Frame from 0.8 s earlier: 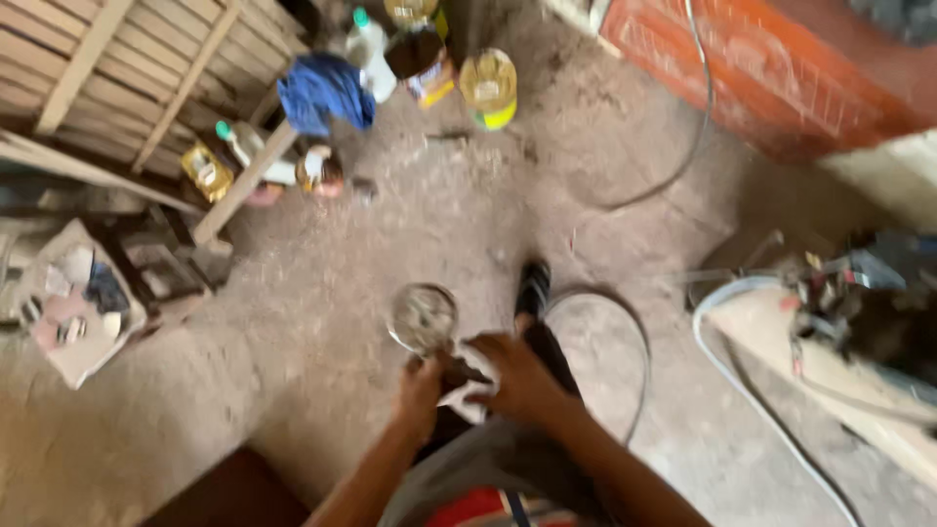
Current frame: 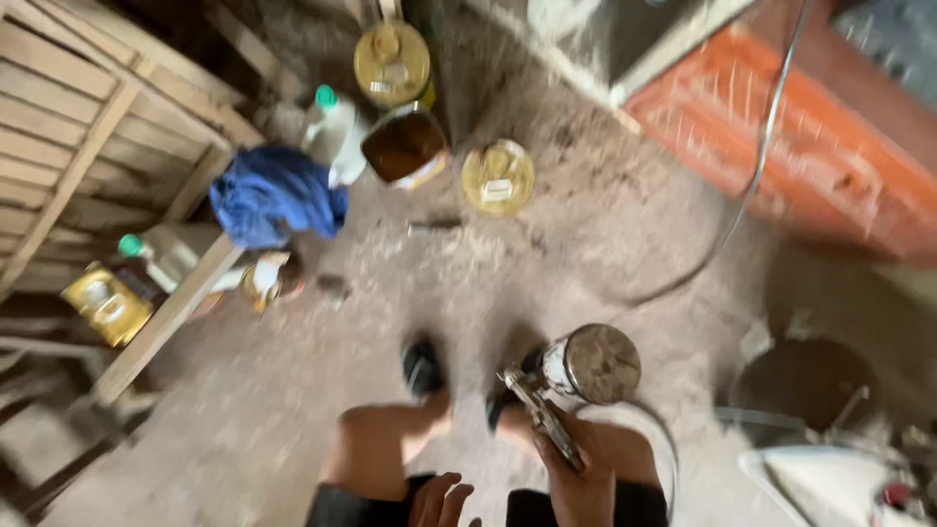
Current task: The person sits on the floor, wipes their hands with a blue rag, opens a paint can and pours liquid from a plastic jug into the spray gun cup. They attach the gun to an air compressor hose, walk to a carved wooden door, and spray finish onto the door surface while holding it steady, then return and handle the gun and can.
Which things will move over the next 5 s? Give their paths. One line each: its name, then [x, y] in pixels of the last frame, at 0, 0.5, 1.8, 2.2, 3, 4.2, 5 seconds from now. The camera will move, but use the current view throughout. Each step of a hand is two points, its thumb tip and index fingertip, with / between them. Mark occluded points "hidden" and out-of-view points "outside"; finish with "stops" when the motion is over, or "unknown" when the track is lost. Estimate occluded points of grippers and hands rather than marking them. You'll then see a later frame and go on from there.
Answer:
metal spray gun with paint cup: [553, 388] [613, 218] [592, 196] [574, 206] [536, 235] [578, 212] [582, 198]
round paint-stained cup lid: [602, 363] [641, 181] [593, 157] [568, 172] [507, 219] [484, 199] [479, 186]
green can with yellow top: [498, 177] [499, 181] [496, 200] stops
small round gold cap: [498, 158] [498, 158] [503, 210] [476, 275] stops
left hand: [480, 476]/[461, 445] [502, 213]/[505, 182] [512, 220]/[493, 193] [487, 280]/[473, 251] [516, 246]/[491, 197] [500, 220]/[465, 175] [498, 206]/[458, 162]
right hand: [540, 430]/[551, 406] [597, 252]/[608, 233] [589, 225]/[597, 207] [581, 232]/[581, 216] [548, 261]/[540, 241] [589, 239]/[584, 221] [585, 228]/[590, 223]

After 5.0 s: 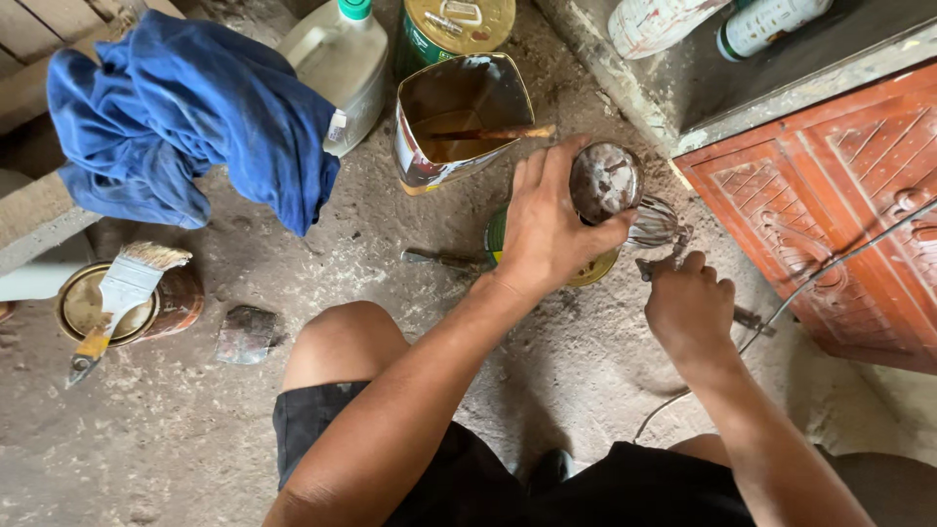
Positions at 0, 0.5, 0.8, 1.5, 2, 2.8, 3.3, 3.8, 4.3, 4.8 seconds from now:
metal spray gun with paint cup: [666, 246] [678, 232] [677, 235] [641, 246] [641, 292] [659, 279] [724, 250] [723, 251] [708, 255] [709, 257]
round paint-stained cup lid: [605, 183] [622, 181] [619, 183] [606, 184] [650, 235] [734, 220] [779, 212] [772, 198] [751, 198] [750, 202]
small round gold cap: [496, 335] [496, 335] [496, 335] [496, 335] [496, 335] [496, 335] [476, 334] [481, 347] [563, 208] [561, 208]
left hand: [626, 221]/[579, 139] [647, 222]/[596, 136] [647, 219]/[593, 141] [629, 213]/[573, 158] [652, 272]/[645, 204] [601, 250]/[580, 217] [469, 345]/[472, 319] [484, 359]/[482, 323] [555, 233]/[540, 194] [558, 233]/[536, 202]
right hand: [668, 285]/[669, 281] [660, 266]/[677, 261] [651, 266]/[669, 263] [634, 286]/[644, 262] [647, 321]/[647, 294] [666, 327]/[673, 306] [706, 286]/[715, 273] [704, 290]/[718, 273] [690, 295]/[705, 276] [688, 300]/[705, 280]

